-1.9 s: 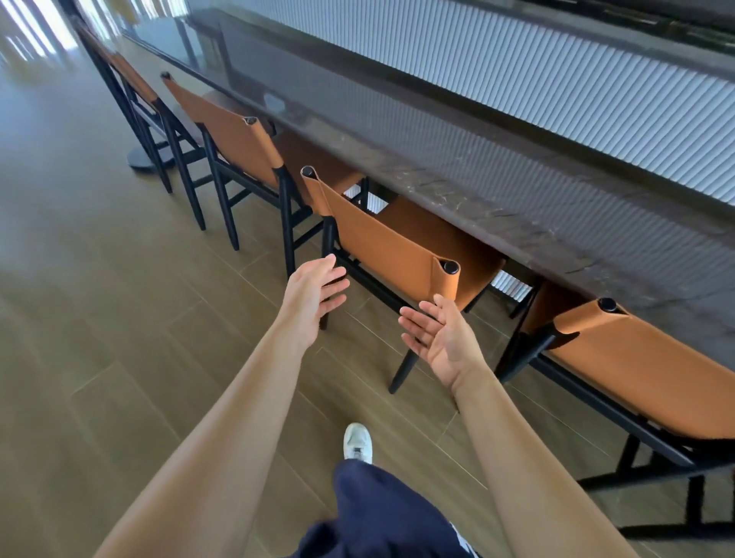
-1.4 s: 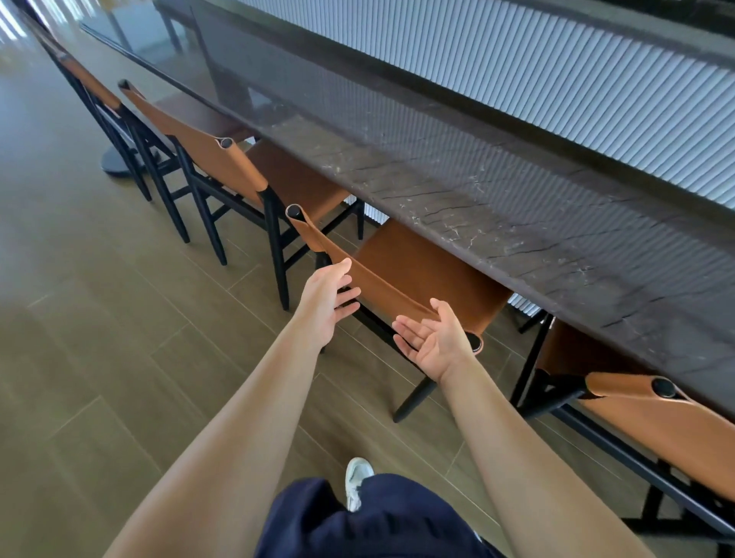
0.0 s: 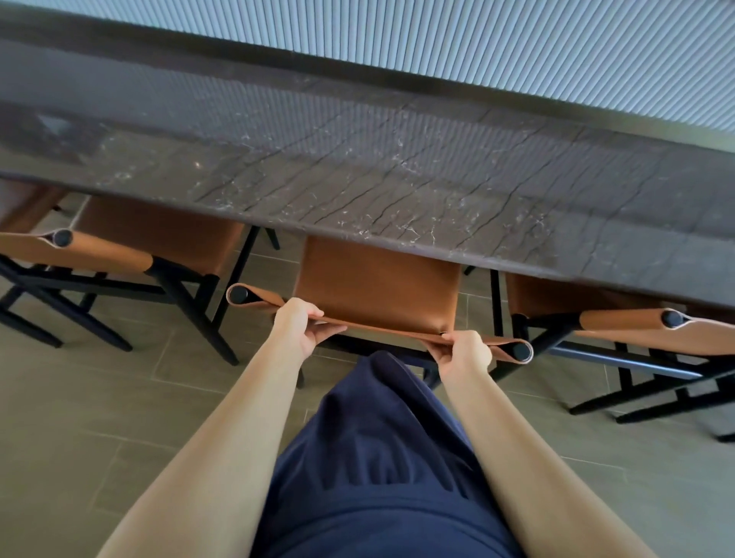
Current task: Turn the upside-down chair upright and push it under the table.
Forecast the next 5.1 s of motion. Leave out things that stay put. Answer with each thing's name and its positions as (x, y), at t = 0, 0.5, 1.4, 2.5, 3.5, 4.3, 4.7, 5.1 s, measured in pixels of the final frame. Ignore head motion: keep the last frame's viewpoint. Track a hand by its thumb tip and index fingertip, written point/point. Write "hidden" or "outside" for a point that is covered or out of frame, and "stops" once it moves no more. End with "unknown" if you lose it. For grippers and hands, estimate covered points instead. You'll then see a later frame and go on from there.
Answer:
tan leather chair with black frame: (377, 308) (386, 292) (400, 289) (395, 284) stops
left hand: (321, 318)/(323, 304) (342, 286)/(343, 273) (359, 258)/(356, 248) (347, 251)/(346, 250) outside outside outside outside
right hand: (438, 342)/(449, 329) (455, 309)/(470, 300) (464, 287)/(468, 280) (465, 279)/(446, 291) (154, 363)/(138, 371) outside outside/(18, 255) (7, 229)/(12, 246)

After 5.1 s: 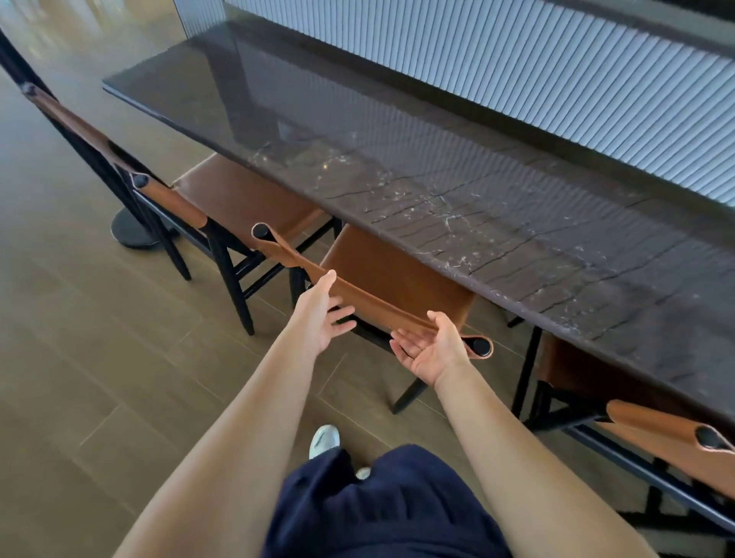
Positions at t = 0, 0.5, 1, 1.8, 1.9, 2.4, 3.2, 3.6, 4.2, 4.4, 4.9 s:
tan leather chair with black frame: (385, 293) (384, 296) (385, 299) (426, 310) (425, 311) (422, 313) (434, 308) stops
left hand: (336, 272)/(331, 283) (328, 264)/(332, 270) (323, 274)/(329, 267) (384, 275)/(388, 264) (387, 272)/(390, 262) (390, 267)/(393, 259) (356, 256)/(365, 260) (276, 311)/(289, 301) (51, 302)/(79, 296) outside/(31, 285) outside/(10, 212)
right hand: (419, 313)/(409, 324) (415, 311)/(414, 309) (415, 329)/(429, 320) (479, 332)/(495, 326) (481, 329)/(494, 323) (481, 323)/(488, 319) (483, 319)/(470, 329) (425, 336)/(411, 334) (197, 319)/(189, 320) (144, 311)/(140, 314) (105, 225)/(101, 235)

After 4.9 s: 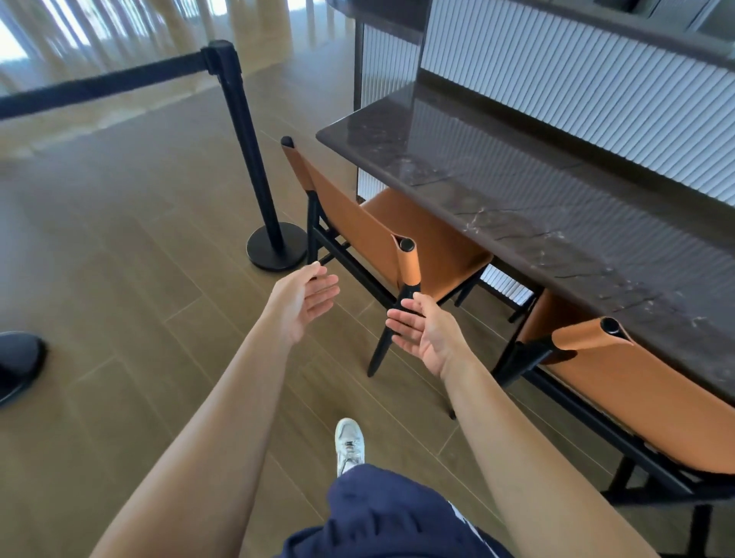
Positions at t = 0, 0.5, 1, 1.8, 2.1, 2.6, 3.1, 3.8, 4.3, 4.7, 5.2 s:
tan leather chair with black frame: (388, 239) (388, 239) (388, 239) (380, 237) (380, 237) (395, 243) (401, 233) (398, 226) (414, 235) (416, 234) (413, 227)
left hand: (319, 267)/(329, 272) (332, 194)/(332, 204) (340, 178)/(332, 190) (323, 177)/(327, 181) (327, 182)/(332, 180) (355, 193)/(358, 191) (370, 182)/(369, 183) (368, 182)/(369, 180) (386, 199)/(386, 199) stops
right hand: (414, 297)/(400, 304) (377, 228)/(373, 245) (372, 215)/(373, 226) (377, 227)/(388, 229) (386, 230)/(403, 235) (420, 240)/(432, 236) (432, 228)/(444, 226) (433, 229)/(445, 229) (452, 252)/(464, 249) (461, 258)/(472, 257) (461, 256)/(472, 254)

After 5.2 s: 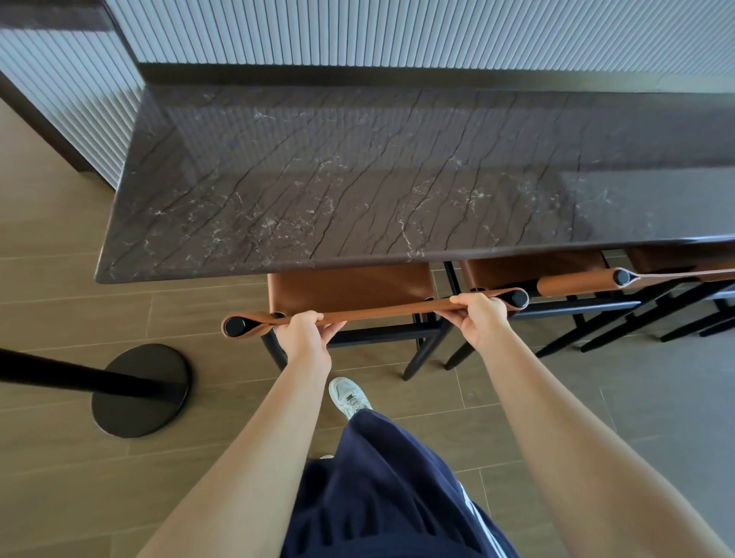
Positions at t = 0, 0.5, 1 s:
left hand: (323, 319)/(302, 305) (329, 303)/(312, 294) (336, 288)/(322, 298)

